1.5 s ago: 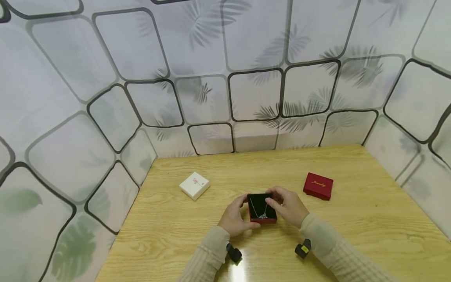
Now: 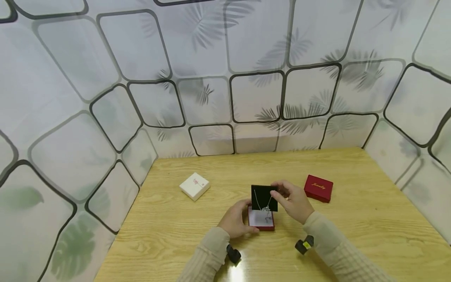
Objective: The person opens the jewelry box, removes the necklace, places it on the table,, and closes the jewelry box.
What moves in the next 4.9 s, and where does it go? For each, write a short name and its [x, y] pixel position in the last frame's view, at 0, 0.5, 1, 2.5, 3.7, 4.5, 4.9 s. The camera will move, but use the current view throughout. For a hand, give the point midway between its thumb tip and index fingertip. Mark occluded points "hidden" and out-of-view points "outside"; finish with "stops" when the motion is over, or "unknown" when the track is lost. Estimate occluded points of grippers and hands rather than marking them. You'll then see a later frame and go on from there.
silver pendant necklace: [266, 208] [266, 205] [265, 206] [266, 209] [264, 205] [267, 200] [269, 199]
left hand: [257, 214] [253, 201] [254, 195] [254, 197] [252, 196] [255, 200] [255, 202]
right hand: [270, 189] [271, 187] [271, 186] [269, 188] [263, 207] [265, 199] [266, 193]

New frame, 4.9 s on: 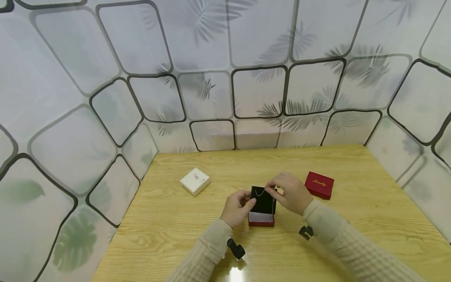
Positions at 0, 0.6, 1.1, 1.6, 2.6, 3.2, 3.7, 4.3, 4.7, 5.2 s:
black velvet insert pad: [263, 200] [263, 201] [261, 201] [260, 200] [262, 204] [263, 206] [262, 210] stops
silver pendant necklace: [269, 195] [272, 191] [273, 188] [276, 186] [280, 185] [278, 185] [277, 186] [277, 185] [279, 183] [292, 176]
right hand: [266, 189] [271, 183] [273, 181] [275, 179] [276, 176] [275, 174] [274, 175] [275, 172] [278, 168] [286, 161]

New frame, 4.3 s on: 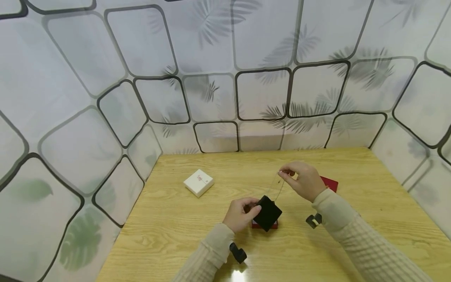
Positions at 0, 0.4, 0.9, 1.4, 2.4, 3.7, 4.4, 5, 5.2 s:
silver pendant necklace: [281, 187] [283, 185] [295, 178] [297, 174] [300, 174] [304, 190] [299, 192] stops
right hand: [279, 174] [282, 170] [289, 163] [295, 162] [300, 157] [303, 173] [299, 177] [294, 175] [293, 173]

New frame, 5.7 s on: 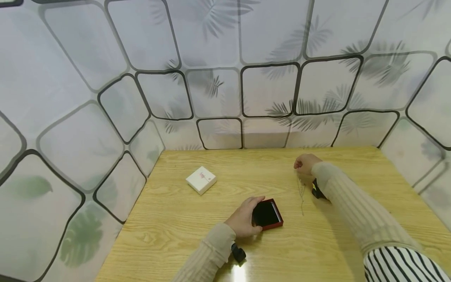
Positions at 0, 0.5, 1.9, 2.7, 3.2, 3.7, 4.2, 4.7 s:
right hand: [296, 169] [294, 168] [274, 210] stops

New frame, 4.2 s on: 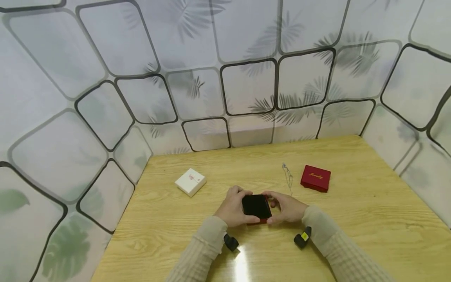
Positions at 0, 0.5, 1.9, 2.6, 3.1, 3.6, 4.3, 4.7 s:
red jewelry box base: [259, 215] [258, 216] [258, 215] [258, 215] [258, 215] [258, 215] [259, 213] [260, 205]

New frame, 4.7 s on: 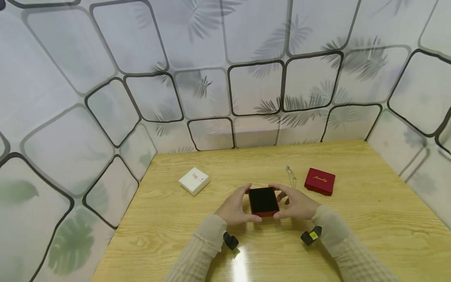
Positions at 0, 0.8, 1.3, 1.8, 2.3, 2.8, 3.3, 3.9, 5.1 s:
red lid with gold lettering: [320, 181] [320, 181] [320, 181] [320, 181] [320, 180] [312, 177] [294, 178] [280, 187] [265, 196]
right hand: [270, 199] [281, 188] [324, 175] [325, 182] [325, 182] [319, 177] [302, 177] [287, 183] [272, 193]

